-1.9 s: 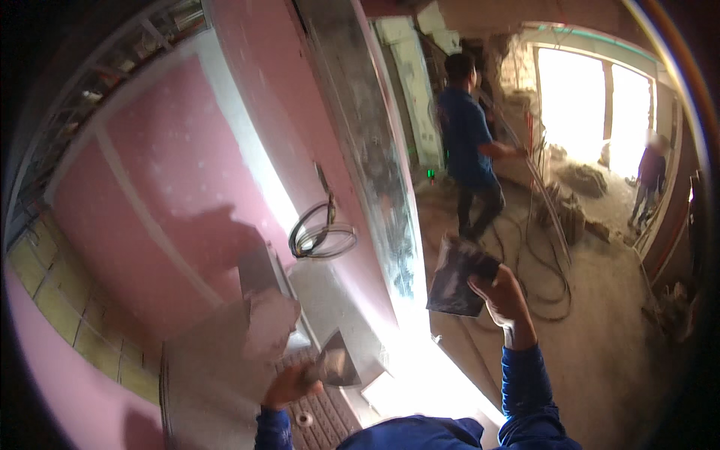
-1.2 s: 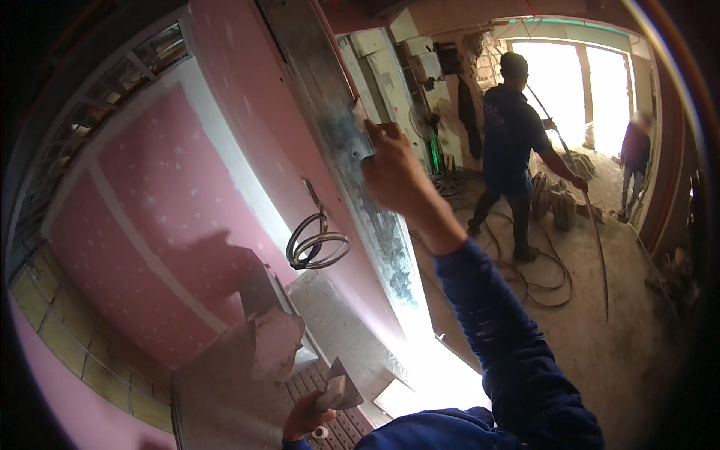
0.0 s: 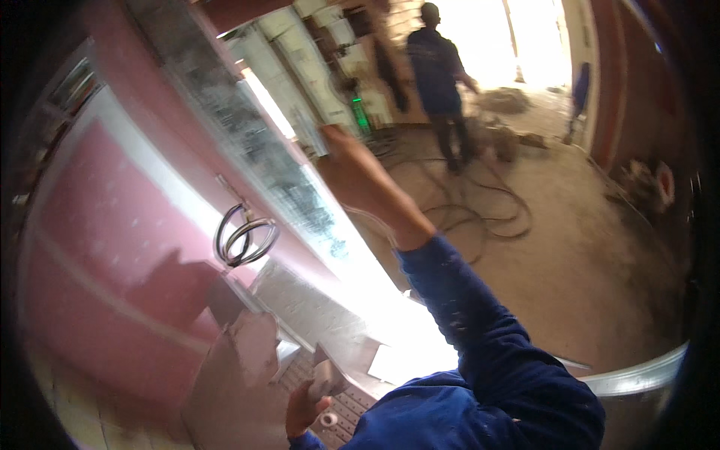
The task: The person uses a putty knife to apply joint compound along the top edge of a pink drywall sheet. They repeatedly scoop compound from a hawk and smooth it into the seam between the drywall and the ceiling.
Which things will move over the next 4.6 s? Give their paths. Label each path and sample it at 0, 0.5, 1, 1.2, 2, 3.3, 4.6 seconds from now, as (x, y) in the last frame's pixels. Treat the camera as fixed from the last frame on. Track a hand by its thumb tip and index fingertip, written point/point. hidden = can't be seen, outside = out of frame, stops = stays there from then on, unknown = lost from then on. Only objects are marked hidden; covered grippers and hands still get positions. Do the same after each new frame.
rectangular dark metal scraper blade: (309, 133) (253, 139) (257, 131) (289, 145) (281, 154) (282, 169) (301, 152)
right hand: (322, 161)/(306, 130) (275, 165)/(266, 121) (283, 168)/(267, 129) (302, 178)/(289, 135) (299, 194)/(286, 152) (299, 207)/(290, 164) (312, 189)/(296, 147)

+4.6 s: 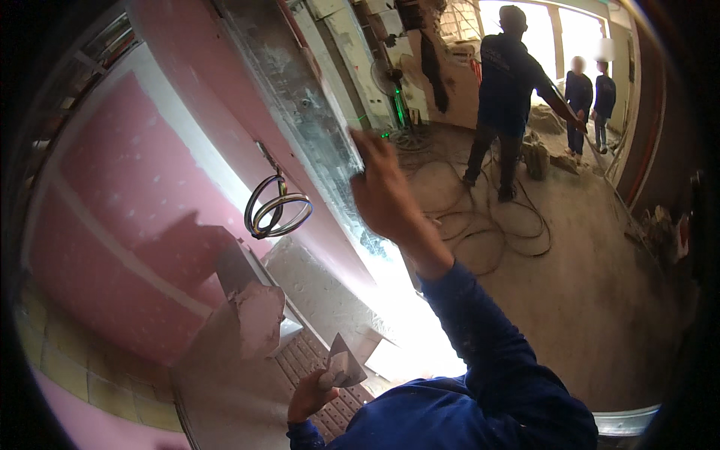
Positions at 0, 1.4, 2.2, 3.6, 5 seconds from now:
rectangular dark metal scraper blade: (352, 137) (341, 160) (323, 175) (416, 245) (393, 148)
putty knife with joint compound: (340, 367) (337, 373) (340, 363) (281, 344) (313, 368)
left hand: (337, 392)/(327, 373) (335, 396)/(329, 380) (336, 386)/(327, 368) (287, 367)/(280, 349) (313, 391)/(308, 373)
right hand: (357, 176)/(347, 131) (355, 202)/(347, 159) (339, 208)/(335, 169) (424, 256)/(410, 250) (395, 164)/(388, 142)

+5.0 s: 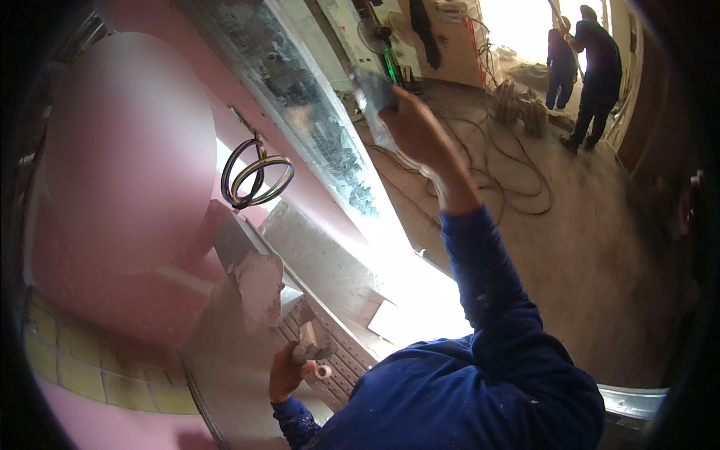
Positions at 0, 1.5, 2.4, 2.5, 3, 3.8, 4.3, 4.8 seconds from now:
rectangular dark metal scraper blade: (376, 101) (349, 357) (320, 348) (318, 348) (331, 345) (416, 324) hidden hidden
putty knife with joint compound: (311, 340) (322, 350) (311, 356) (311, 356) (316, 350) (163, 166) (145, 121) (131, 67)
left hand: (313, 364)/(307, 346) (326, 375)/(312, 352) (295, 367)/(287, 349) (295, 367)/(287, 348) (296, 362)/(291, 346) (172, 223)/(159, 210) (153, 113)/(146, 110) (136, 111)/(131, 117)
right hand: (378, 118)/(370, 96) (361, 370)/(336, 357) (337, 371)/(308, 369) (333, 374)/(305, 370) (343, 375)/(319, 369) (417, 317)/(415, 300) (442, 304)/(441, 287) (472, 315)/(474, 295)

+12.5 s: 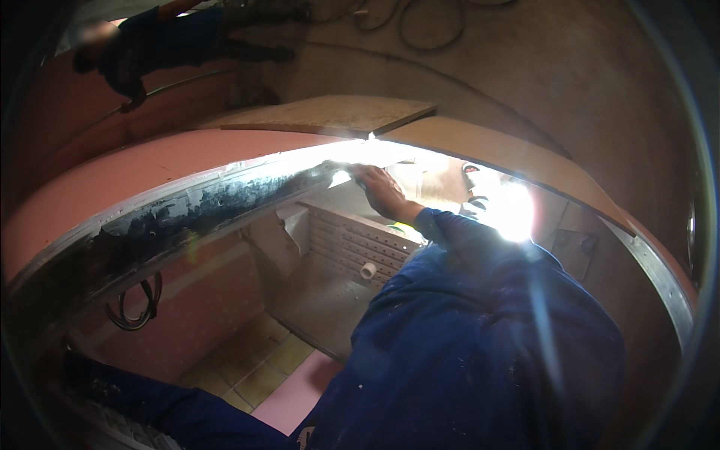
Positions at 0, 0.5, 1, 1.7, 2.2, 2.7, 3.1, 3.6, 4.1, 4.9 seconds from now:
rectangular dark metal scraper blade: (347, 169) (338, 155) (358, 182) (354, 255) (363, 281) (391, 202) (354, 143) (346, 145) stops
putty knife with joint compound: hidden hidden hidden (345, 287) (345, 290) (310, 297) (307, 313) (310, 314) (310, 312) (314, 301)
right hand: (370, 184)/(351, 167) (356, 181)/(344, 156) (376, 194)/(357, 178) (375, 255)/(346, 264) (381, 308)/(363, 314) (406, 187)/(381, 179) (370, 162)/(355, 143) (364, 163)/(346, 146) (366, 158)/(347, 140) (363, 167)/(342, 146)

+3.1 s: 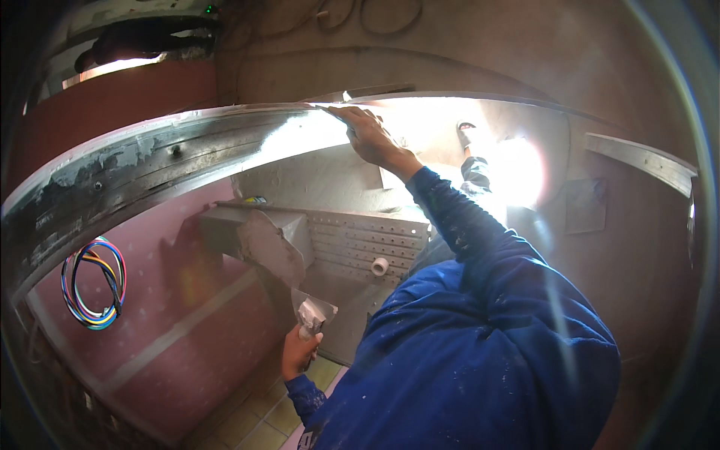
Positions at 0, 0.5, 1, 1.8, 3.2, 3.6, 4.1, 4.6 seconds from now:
rectangular dark metal scraper blade: (330, 110) (322, 113) (321, 110) (317, 113) (341, 117) (342, 126) (354, 120) (355, 117)
putty knife with joint compound: (312, 315) (315, 315) (316, 313) (317, 299) (322, 310) (321, 302) stops
right hand: (351, 127)/(331, 110) (345, 129)/(322, 115) (346, 122)/(321, 106) (343, 132)/(317, 113) (360, 126)/(340, 113) (357, 134)/(334, 120) (370, 134)/(349, 117) (367, 127)/(346, 111)

